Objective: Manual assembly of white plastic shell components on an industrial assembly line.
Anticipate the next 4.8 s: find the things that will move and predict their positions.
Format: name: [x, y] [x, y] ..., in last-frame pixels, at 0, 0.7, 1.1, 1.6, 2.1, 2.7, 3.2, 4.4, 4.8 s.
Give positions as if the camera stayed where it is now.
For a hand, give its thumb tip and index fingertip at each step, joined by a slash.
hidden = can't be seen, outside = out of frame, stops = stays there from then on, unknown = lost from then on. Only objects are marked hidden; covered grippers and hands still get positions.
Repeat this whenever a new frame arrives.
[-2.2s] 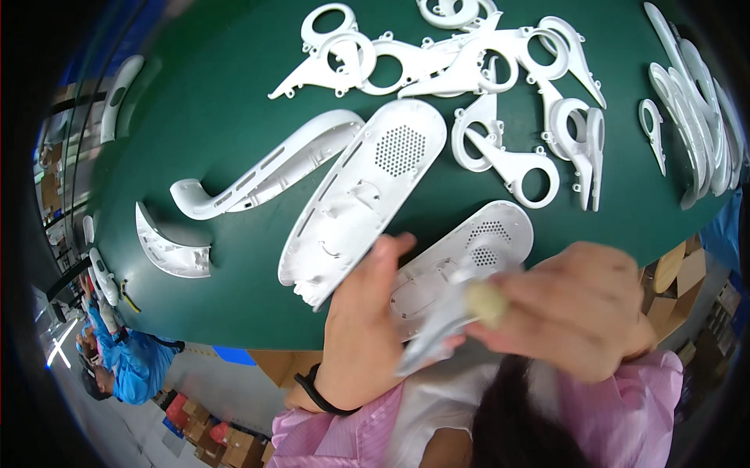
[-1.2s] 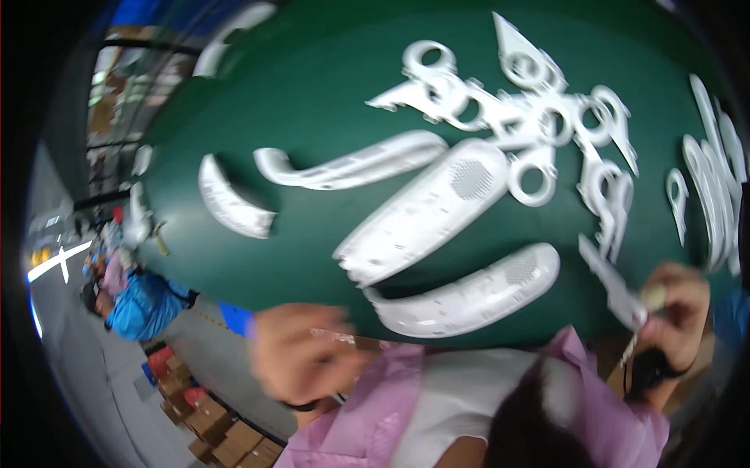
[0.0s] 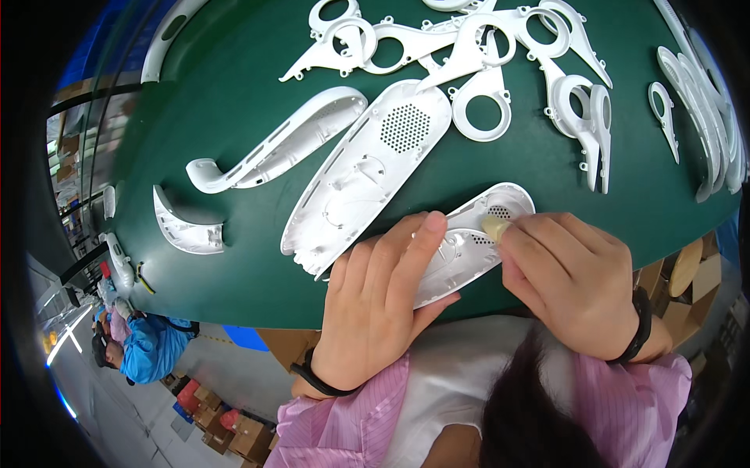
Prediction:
white long shell with grille: [451, 257] [450, 250] [436, 295] hidden hidden hidden hidden hidden hidden
white long shell with grille: [168, 35] [168, 35] [168, 35] [168, 35] outside [439, 243] [453, 229] [439, 248] [438, 244]
white pointed ring plate: [480, 215] [479, 220] [461, 280] hidden hidden hidden hidden hidden hidden
white pointed ring plate: [601, 132] [601, 132] [581, 131] [594, 149] [637, 151] [610, 126] [534, 197] [465, 199] [463, 202]
left hand: [442, 294]/[435, 211] [440, 293]/[441, 231] [402, 352]/[398, 268] unknown
right hand: [515, 259]/[513, 240] [512, 256]/[511, 241] [625, 186]/[601, 161] [641, 173]/[632, 155] [662, 181]/[678, 171] [644, 155]/[640, 140] [558, 215]/[557, 201] [480, 233]/[489, 230] [473, 268]/[481, 232]

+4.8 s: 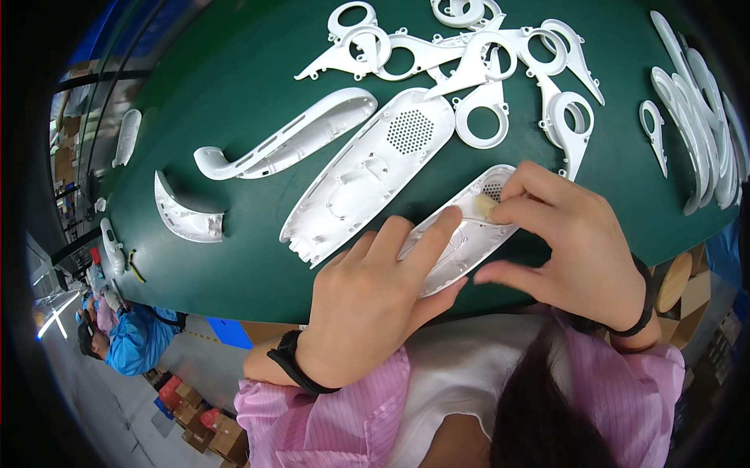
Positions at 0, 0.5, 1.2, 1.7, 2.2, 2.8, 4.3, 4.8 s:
white pointed ring plate: [572, 129] [572, 129] [562, 142] [448, 331] [208, 352] hidden hidden hidden
white pointed ring plate: [551, 103] [551, 103] [551, 103] [551, 103] [577, 92] [416, 269] [336, 272] [367, 247]
white pointed ring plate: [482, 115] [482, 115] [482, 115] [482, 115] [482, 115] [482, 115] [345, 283] [376, 262]
white pointed ring plate: [480, 66] [480, 66] [480, 66] [480, 66] [480, 66] [480, 66] [500, 149] [416, 286]
left hand: [443, 285]/[450, 215] [445, 281]/[451, 213] [275, 89]/[265, 24] [437, 379]/[459, 269] [207, 348]/[214, 348] [398, 294]/[429, 267] [398, 312]/[399, 235] [420, 330]/[429, 258]
right hand: [494, 259]/[503, 225] [522, 234]/[524, 223] [587, 144]/[562, 98] [477, 360]/[455, 368] [585, 120]/[575, 79] [471, 316]/[445, 297] [565, 160]/[560, 133] [472, 229]/[462, 158]

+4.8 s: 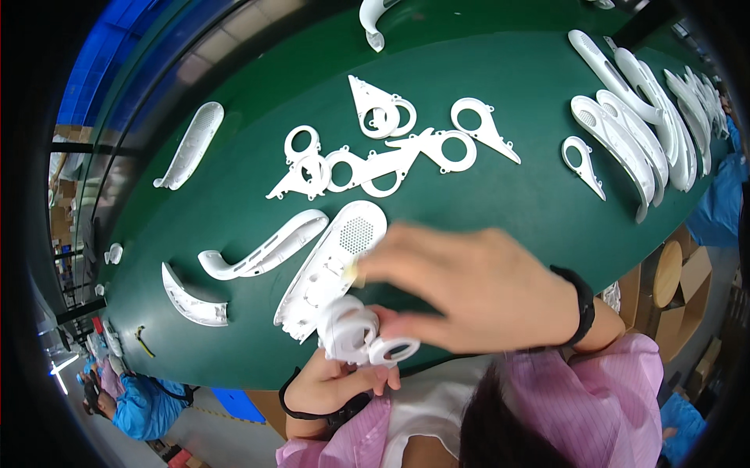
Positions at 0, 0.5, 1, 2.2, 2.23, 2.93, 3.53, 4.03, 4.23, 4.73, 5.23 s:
white long shell with grille: [330, 267] [330, 267] [330, 267] [347, 276] [356, 282] [368, 298] [367, 297] [189, 217] [182, 129] [236, 75] [236, 75]
white pointed ring plate: [342, 324] [303, 304] [197, 377] hidden hidden hidden hidden hidden hidden hidden hidden
white pointed ring plate: [350, 335] [320, 320] [210, 381] hidden hidden hidden hidden hidden hidden hidden hidden
white pointed ring plate: [387, 350] [340, 331] [219, 386] hidden hidden hidden hidden hidden hidden hidden hidden
white pointed ring plate: [445, 149] [447, 222] [226, 392] hidden hidden hidden hidden hidden hidden hidden hidden
white pointed ring plate: [483, 126] [483, 126] [483, 126] [427, 287] [422, 286] [377, 268] [380, 264] hidden hidden hidden hidden
white pointed ring plate: [389, 168] [389, 168] [389, 168] [389, 168] [389, 168] [389, 168] [389, 168] [418, 193] [424, 196] [414, 170] [202, 410]
left hand: [391, 382]/[393, 327] [362, 378]/[356, 285] [241, 396]/[205, 353] [350, 326]/[313, 279] [348, 331]/[317, 284] [388, 343]/[337, 281] [376, 335]/[355, 285] [186, 273]/[161, 210] [175, 110]/[156, 87] [438, 149]/[396, 92] [194, 410]/[184, 402]
right hand: [405, 303]/[381, 260] [471, 283]/[444, 248] [537, 191]/[499, 170] [471, 296]/[466, 276] [464, 298]/[459, 278] [393, 298]/[399, 275] [412, 298]/[416, 287] [462, 214]/[445, 198] [452, 223]/[452, 208] [456, 199]/[452, 185] [387, 139]/[357, 122]

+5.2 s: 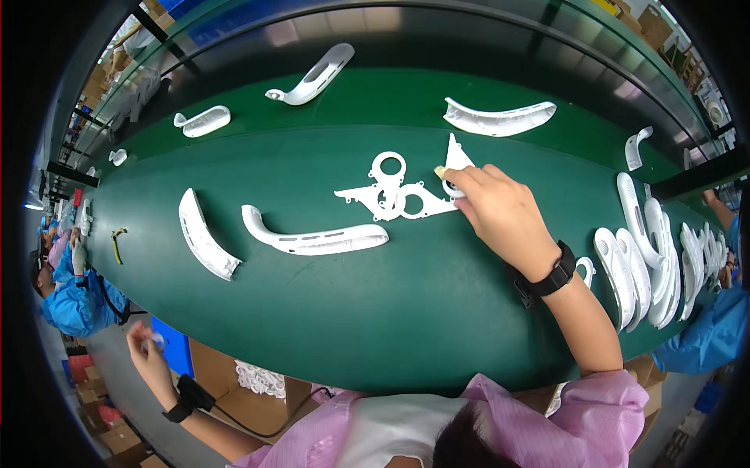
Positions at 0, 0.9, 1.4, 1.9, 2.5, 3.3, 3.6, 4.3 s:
white long shell with grille: [500, 119] [552, 134] [565, 126] [391, 344] [402, 341] [394, 341] [397, 342] [400, 344]
white pointed ring plate: [457, 164] [513, 263] [518, 250] [473, 298] [421, 316] stops
left hand: [148, 337]/[141, 324] [527, 133]/[522, 85] [545, 131]/[538, 127] [356, 356]/[344, 333] [377, 383]/[381, 309] [373, 376]/[383, 314] [372, 381]/[376, 310] [371, 382]/[381, 314]
right hand: [464, 200]/[452, 177] [541, 270]/[546, 243] [539, 272]/[543, 261] [482, 319]/[489, 307] [436, 337]/[441, 330] [426, 344]/[434, 323] [435, 345]/[435, 327] [433, 338]/[439, 328]

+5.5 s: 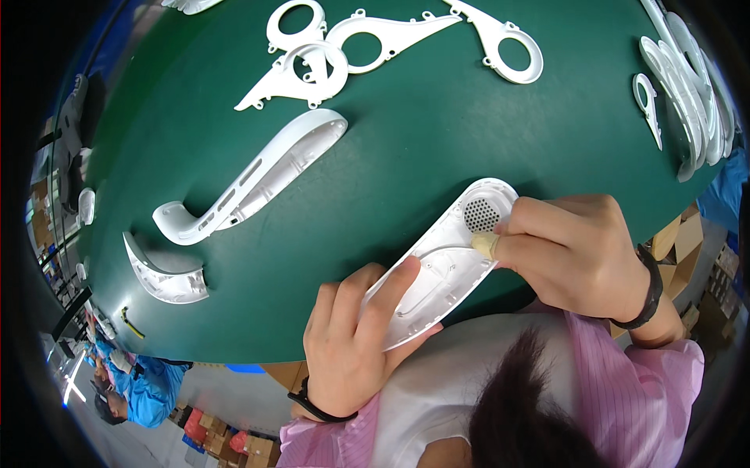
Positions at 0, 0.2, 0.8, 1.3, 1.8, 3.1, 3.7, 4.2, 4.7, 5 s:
white long shell with grille: [439, 267] [430, 271] [439, 262] [358, 216] [253, 157] outside outside outside [63, 298] [79, 297]
white pointed ring plate: [465, 225] [464, 223] [470, 222] [458, 221] [269, 65] hidden hidden hidden [68, 349] [58, 333]
white curved slotted shell: hidden hidden hidden outside outside outside [410, 223] stops
right hand: [514, 255]/[508, 245] [510, 259]/[505, 246] [510, 256]/[526, 246] [503, 245]/[486, 241] [533, 110]/[526, 65] unknown

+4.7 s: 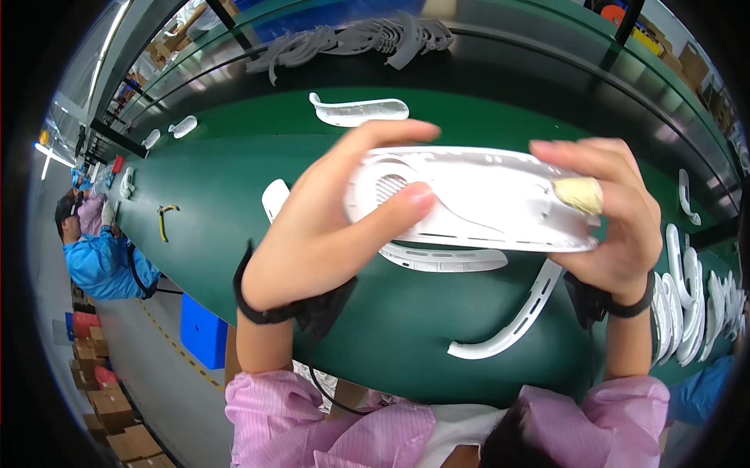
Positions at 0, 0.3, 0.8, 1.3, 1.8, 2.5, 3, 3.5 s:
white long shell with grille: [471, 199] [502, 221] [477, 231] [462, 214] [488, 215] [507, 199] [511, 208] [505, 217]
white pointed ring plate: [412, 193] [471, 200] [455, 212] [435, 198] [474, 202] [499, 193] [504, 198] [501, 201]
left hand: [404, 176]/[397, 103] [482, 191]/[496, 173] [481, 201]/[481, 184] [464, 196]/[455, 148] [494, 239]/[489, 160] [472, 194]/[516, 189] [469, 203]/[508, 200] [471, 209]/[496, 202]
right hand: [540, 220]/[558, 180] [533, 268]/[542, 172] [491, 242]/[501, 224] [507, 195]/[486, 204] [540, 243]/[530, 177] [562, 207]/[547, 179] [567, 210]/[550, 187] [558, 211]/[539, 191]

